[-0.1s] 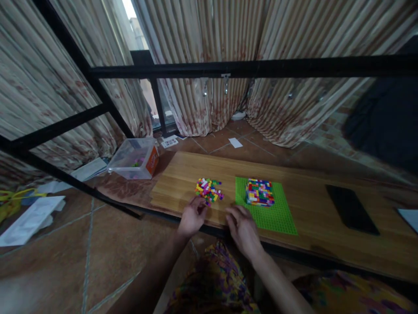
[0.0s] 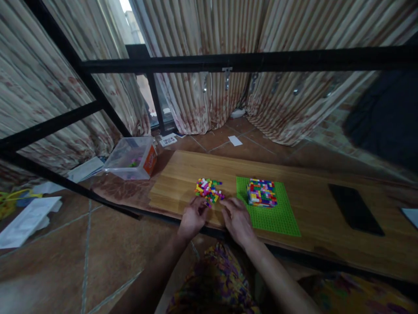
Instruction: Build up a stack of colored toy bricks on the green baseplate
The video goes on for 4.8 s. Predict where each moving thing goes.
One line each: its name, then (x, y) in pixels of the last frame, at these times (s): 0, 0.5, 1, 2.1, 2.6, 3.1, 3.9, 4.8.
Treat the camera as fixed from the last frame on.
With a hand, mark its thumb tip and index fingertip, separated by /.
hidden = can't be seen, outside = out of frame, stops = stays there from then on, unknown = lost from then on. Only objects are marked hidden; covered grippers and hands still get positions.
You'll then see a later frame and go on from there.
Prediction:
small yellow brick: (221, 196) (221, 196) (216, 199) (218, 205) hidden hidden (271, 199) (269, 188)
left hand: (207, 209)/(209, 203) (210, 204)/(211, 198) (210, 206)/(211, 198) (218, 209)/(216, 211) (224, 221)/(219, 224) (226, 221)/(221, 227) (220, 214)/(213, 214) (217, 210)/(215, 209)
right hand: (225, 209)/(218, 202) (219, 203)/(214, 198) (219, 202)/(214, 198) (219, 207)/(212, 210) unknown

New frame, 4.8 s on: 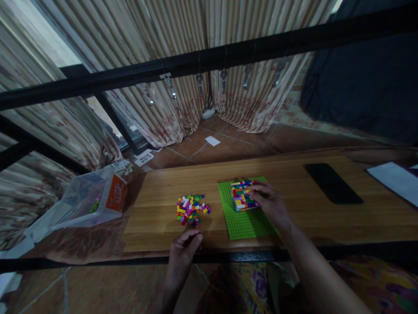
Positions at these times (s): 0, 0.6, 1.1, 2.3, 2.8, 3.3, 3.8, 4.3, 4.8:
small green brick: hidden hidden hidden (217, 248) (217, 251) (260, 193) (254, 188) hidden hidden
left hand: (203, 236)/(202, 234) (205, 236)/(204, 236) (208, 244)/(209, 242) (213, 248)/(215, 240) (214, 250)/(212, 244) (186, 226)/(184, 223) (183, 221)/(181, 218) (184, 221)/(183, 218) (184, 223)/(184, 220)

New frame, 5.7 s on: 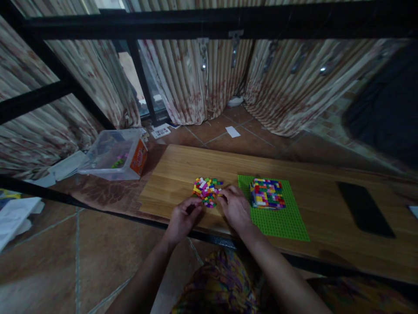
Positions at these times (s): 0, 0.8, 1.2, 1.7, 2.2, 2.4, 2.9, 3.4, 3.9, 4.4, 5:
small yellow brick: (217, 194) (270, 203) (283, 192) (279, 196) hidden hidden hidden hidden hidden hidden hidden
small purple brick: (223, 197) (223, 197) (223, 197) (223, 197) (223, 197) (223, 197) (223, 197) (223, 197) (225, 205) (232, 231) (282, 194)
left hand: (201, 208)/(202, 203) (200, 207)/(200, 202) (201, 205)/(199, 200) (201, 206)/(200, 201) (202, 205)/(201, 201) (202, 205)/(202, 201) (202, 205)/(202, 202) (201, 207)/(203, 202) (206, 210)/(206, 207) (233, 232)/(227, 243) (231, 219)/(229, 219)
right hand: (220, 196)/(217, 197) (276, 206)/(273, 201) (289, 193)/(285, 191) (286, 196)/(281, 193) (288, 189)/(285, 188) (285, 187)/(282, 188) (284, 188)/(280, 188) (235, 202)/(226, 198) (225, 205)/(222, 206) (235, 234)/(232, 238) (288, 195)/(283, 194)

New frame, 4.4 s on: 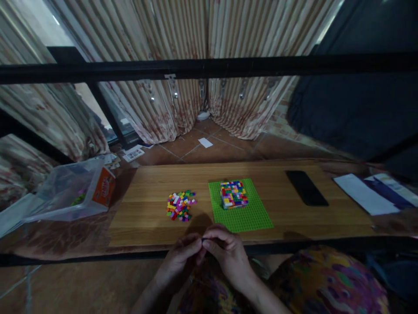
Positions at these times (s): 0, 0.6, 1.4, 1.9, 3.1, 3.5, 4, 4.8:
small purple brick: (203, 240) (244, 193) (241, 193) hidden hidden hidden hidden hidden
small pink brick: hidden hidden (201, 226) (204, 223) hidden (238, 193) (239, 191) hidden
left hand: (203, 240)/(201, 253) (204, 229)/(204, 229) (202, 226)/(203, 225) (206, 223)/(205, 222) (227, 221)/(229, 223) (237, 197)/(239, 198) (239, 193)/(239, 193) (244, 198)/(241, 198)
right hand: (203, 242)/(202, 246) (246, 193)/(244, 193) (241, 191)/(244, 189) (246, 189)/(248, 187) (259, 188)/(255, 190) (257, 189)/(253, 191) (253, 191)/(248, 192) (249, 195)/(244, 195)

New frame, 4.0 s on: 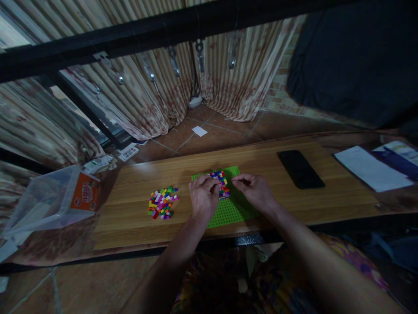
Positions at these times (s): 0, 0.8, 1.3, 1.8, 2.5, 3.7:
left hand: (220, 185)/(221, 185) (224, 190)/(223, 191) (214, 195)/(214, 189) (176, 202)/(179, 197) (208, 193)/(212, 192) (218, 189)/(220, 187)

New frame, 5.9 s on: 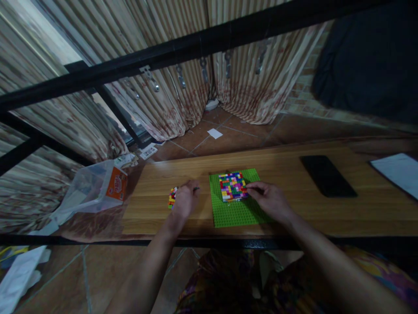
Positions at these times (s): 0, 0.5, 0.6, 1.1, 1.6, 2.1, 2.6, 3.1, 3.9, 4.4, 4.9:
left hand: (197, 190)/(201, 185) (217, 190)/(219, 189) (221, 190)/(225, 190) (229, 187)/(238, 186) (230, 187)/(235, 181) (232, 186)/(234, 185) (229, 191)/(235, 184) (231, 197)/(237, 186) (198, 190)/(201, 190) (226, 190)/(230, 190) (227, 188)/(232, 186)

